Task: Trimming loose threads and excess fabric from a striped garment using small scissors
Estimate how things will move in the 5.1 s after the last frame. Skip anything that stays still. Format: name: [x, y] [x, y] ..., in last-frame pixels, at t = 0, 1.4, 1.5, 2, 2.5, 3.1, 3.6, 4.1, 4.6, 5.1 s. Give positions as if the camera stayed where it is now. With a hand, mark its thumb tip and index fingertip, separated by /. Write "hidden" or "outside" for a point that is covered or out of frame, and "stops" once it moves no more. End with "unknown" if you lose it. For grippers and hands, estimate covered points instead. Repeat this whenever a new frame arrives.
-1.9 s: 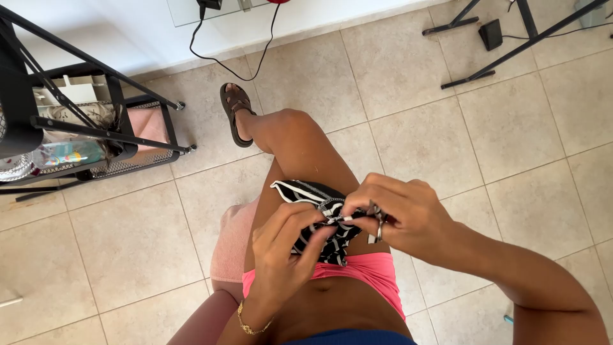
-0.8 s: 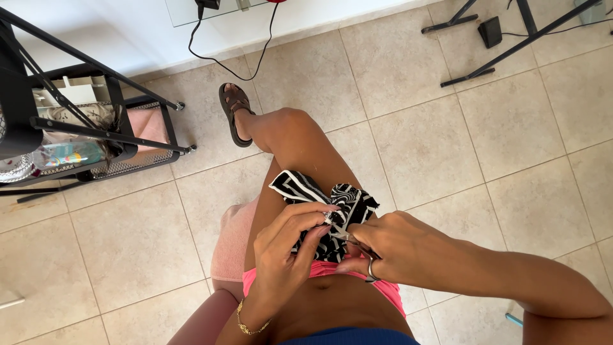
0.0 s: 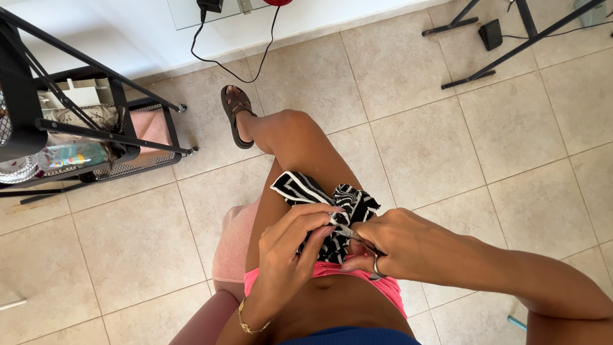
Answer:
small metal scissors: [359, 240] [372, 214] [375, 212] [376, 204] [357, 243] stops
right hand: [347, 266]/[369, 257] [342, 237]/[352, 224] [344, 226]/[357, 220] [347, 212]/[346, 201] [346, 270]/[360, 255] [345, 268]/[360, 255] [374, 251]/[347, 254] [348, 260]/[349, 253] [348, 263]/[355, 257] [347, 268]/[359, 257]

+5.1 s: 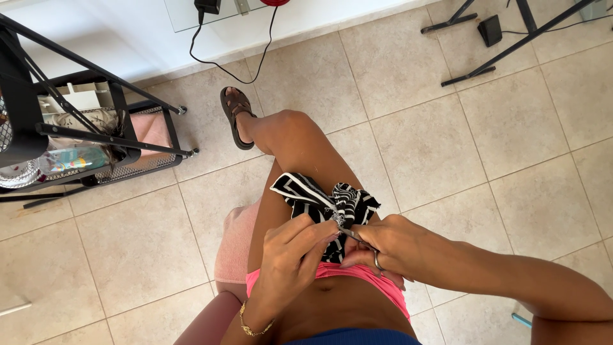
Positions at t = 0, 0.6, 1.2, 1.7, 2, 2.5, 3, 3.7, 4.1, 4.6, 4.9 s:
small metal scissors: [359, 239] [372, 212] [377, 194] [360, 238] [361, 236] [363, 231] [363, 232] [364, 232] [386, 234] [384, 196] [375, 207]
left hand: [324, 228]/[335, 230] [324, 230]/[332, 232] [330, 225]/[331, 225] [326, 222]/[329, 223] [327, 225]/[331, 225] [328, 224]/[332, 222] [332, 224]/[334, 224] [333, 225]/[337, 225] [326, 225]/[331, 225] [323, 225]/[328, 223] [346, 229]/[331, 219]
right hand: [346, 267]/[358, 256] [342, 236]/[352, 225] [348, 205]/[346, 188] [348, 270]/[364, 260] [349, 267]/[366, 260] [368, 250]/[360, 260] [352, 265]/[357, 260] [353, 265]/[359, 260] [362, 258]/[356, 250] [352, 217]/[358, 209] [342, 221]/[348, 213]

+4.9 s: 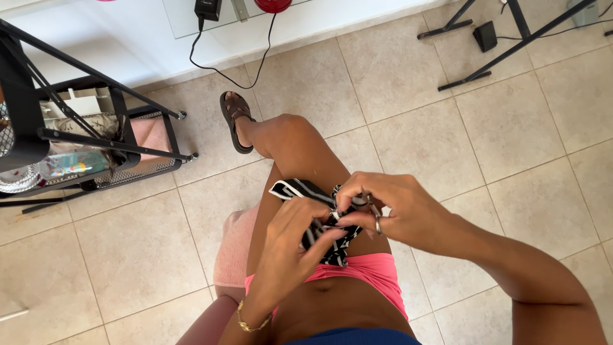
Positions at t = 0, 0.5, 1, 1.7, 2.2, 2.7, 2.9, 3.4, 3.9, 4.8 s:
small metal scissors: [373, 208] [354, 240] [354, 231] [357, 232] [359, 229] [360, 228] [384, 219] [379, 196] [377, 227] [367, 252]
left hand: [344, 230]/[329, 220] [323, 217]/[324, 219] [326, 220]/[329, 221] [327, 221]/[330, 224] [333, 223]/[332, 225] [339, 224]/[340, 230] [328, 224]/[332, 225] [319, 220]/[325, 225] [324, 212]/[323, 224] [326, 204]/[328, 203]
right hand: [339, 222]/[346, 214] [345, 276]/[362, 250] [347, 262]/[363, 254] [354, 261]/[364, 257] [387, 240]/[359, 250] [363, 248]/[362, 252] [358, 245]/[358, 232] [352, 219]/[367, 212] [361, 194]/[356, 208] [345, 289]/[349, 283]

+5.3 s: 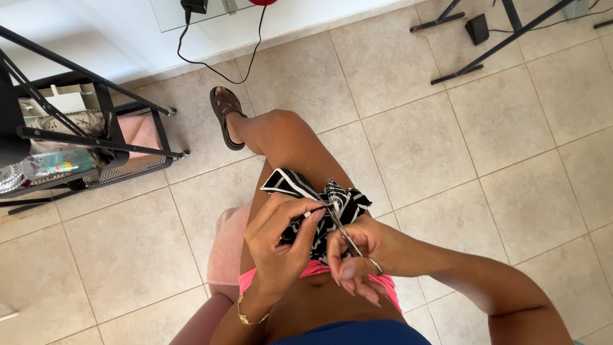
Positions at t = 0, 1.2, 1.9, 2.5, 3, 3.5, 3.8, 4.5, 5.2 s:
small metal scissors: [349, 239] [350, 239] [350, 244] [371, 230] [371, 215] [377, 238] [373, 243] [362, 199] [369, 210]
left hand: [318, 205]/[320, 205] [322, 210]/[325, 210] [319, 210]/[320, 209] [320, 213]/[321, 212] [314, 215]/[314, 214] [338, 255]/[317, 241] [330, 220]/[321, 219] [318, 229]/[322, 230] [322, 233]/[324, 234]
right hand: [337, 275]/[342, 276] [337, 279]/[346, 275] [340, 285]/[343, 287] [340, 247]/[344, 256] [333, 216]/[345, 213] [352, 205]/[347, 215] [346, 209]/[348, 216] [341, 224]/[316, 205] [336, 225]/[327, 217]

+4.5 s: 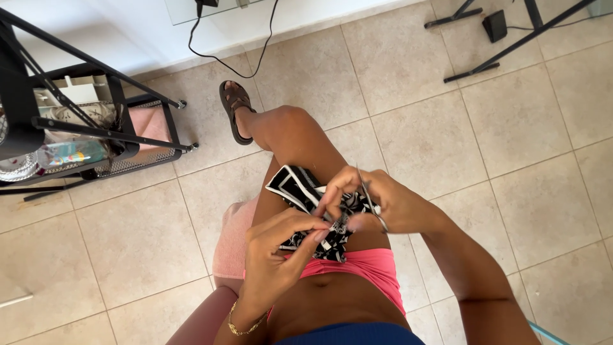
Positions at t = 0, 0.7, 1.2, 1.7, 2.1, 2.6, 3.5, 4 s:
small metal scissors: [370, 200] [377, 211] [380, 232] [388, 215] [382, 219] [356, 199] [359, 241] [358, 247]
left hand: [324, 228]/[329, 230] [328, 233]/[330, 234] [328, 231]/[326, 225] [326, 234]/[328, 227] [330, 234]/[328, 227] [330, 234]/[337, 236] [323, 231]/[333, 229] [328, 241]/[337, 240]
right hand: [348, 225]/[323, 204] [342, 225]/[333, 217] [330, 230]/[332, 216] [346, 217]/[354, 212] [336, 224]/[347, 213] [330, 212]/[325, 178] [372, 276]/[383, 257] [364, 292]/[349, 264]

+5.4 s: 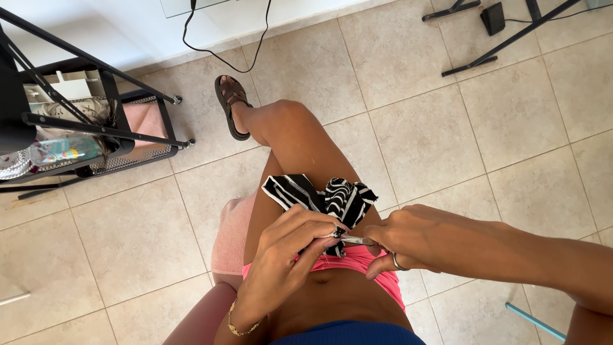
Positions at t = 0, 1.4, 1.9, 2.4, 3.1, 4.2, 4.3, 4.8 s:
small metal scissors: [363, 241] [390, 217] [384, 217] [383, 219] [382, 215] [359, 233] stops
left hand: [331, 236]/[340, 234] [338, 235]/[344, 235] [333, 232]/[343, 229] [345, 233]/[340, 233] [338, 226]/[333, 228] [323, 218]/[330, 224] stops
right hand: [372, 281]/[364, 246] [353, 242]/[334, 215] [367, 200]/[363, 213] [353, 220]/[357, 224] [352, 218]/[349, 221] [355, 280]/[373, 253] stops

